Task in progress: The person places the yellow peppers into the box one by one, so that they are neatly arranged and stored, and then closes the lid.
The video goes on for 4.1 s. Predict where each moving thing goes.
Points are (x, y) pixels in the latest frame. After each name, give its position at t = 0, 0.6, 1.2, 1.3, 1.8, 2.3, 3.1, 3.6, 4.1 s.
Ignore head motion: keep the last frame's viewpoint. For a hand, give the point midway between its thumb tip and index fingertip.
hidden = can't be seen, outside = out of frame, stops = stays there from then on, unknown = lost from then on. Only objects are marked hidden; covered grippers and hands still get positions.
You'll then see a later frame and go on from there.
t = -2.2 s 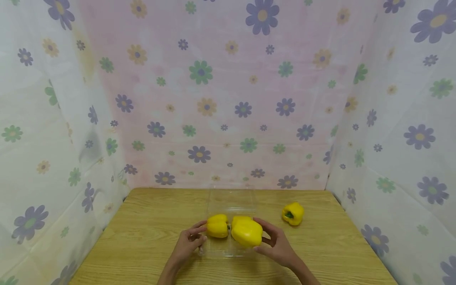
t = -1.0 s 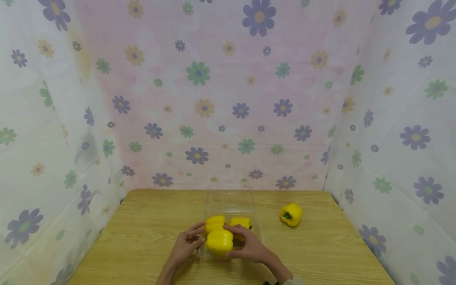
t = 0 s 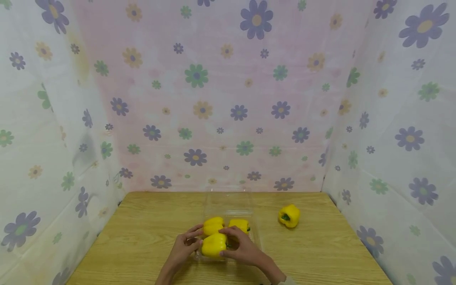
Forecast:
right hand: (223, 242) (223, 244) (223, 245) (223, 245) (224, 245) (225, 243) (232, 236) (254, 223) (279, 216)

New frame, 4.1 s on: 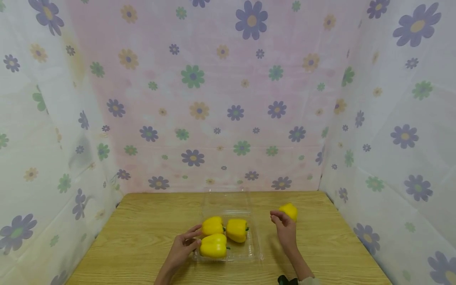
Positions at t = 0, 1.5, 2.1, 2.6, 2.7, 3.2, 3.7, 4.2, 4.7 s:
yellow bell pepper: (289, 213) (280, 214) (276, 215) stops
right hand: (276, 215) (286, 209) (281, 211) stops

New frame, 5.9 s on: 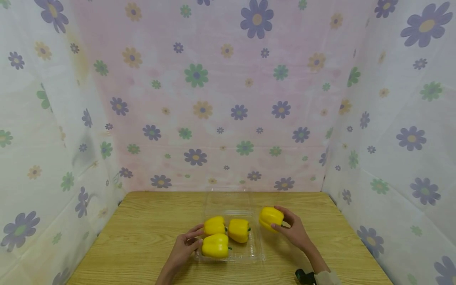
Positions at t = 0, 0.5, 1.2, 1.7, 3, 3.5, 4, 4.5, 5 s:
yellow bell pepper: (271, 219) (270, 222) (266, 227) (262, 230) (242, 241) (241, 242) (241, 244) stops
right hand: (278, 216) (276, 220) (272, 224) (268, 226) (248, 237) (247, 238) (245, 238) (245, 241) (246, 243)

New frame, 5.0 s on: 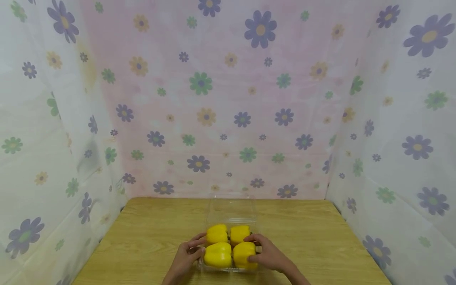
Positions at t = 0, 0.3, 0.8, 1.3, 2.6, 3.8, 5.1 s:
right hand: (249, 251) (250, 252) (250, 249) (250, 249) (266, 222) (261, 212) (262, 208)

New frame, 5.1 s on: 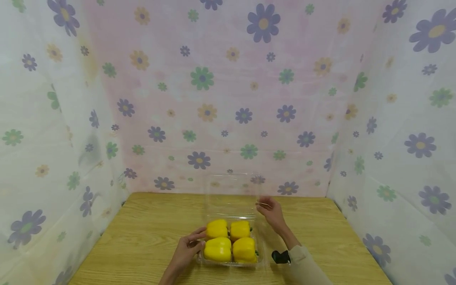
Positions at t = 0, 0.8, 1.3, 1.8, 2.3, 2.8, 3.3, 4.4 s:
left hand: (210, 239) (210, 239) (210, 239) (210, 239) (210, 240) (207, 236) (203, 232) (204, 244)
right hand: (262, 205) (264, 203) (266, 203) (267, 208) (270, 212) (268, 221) (267, 230) (268, 249)

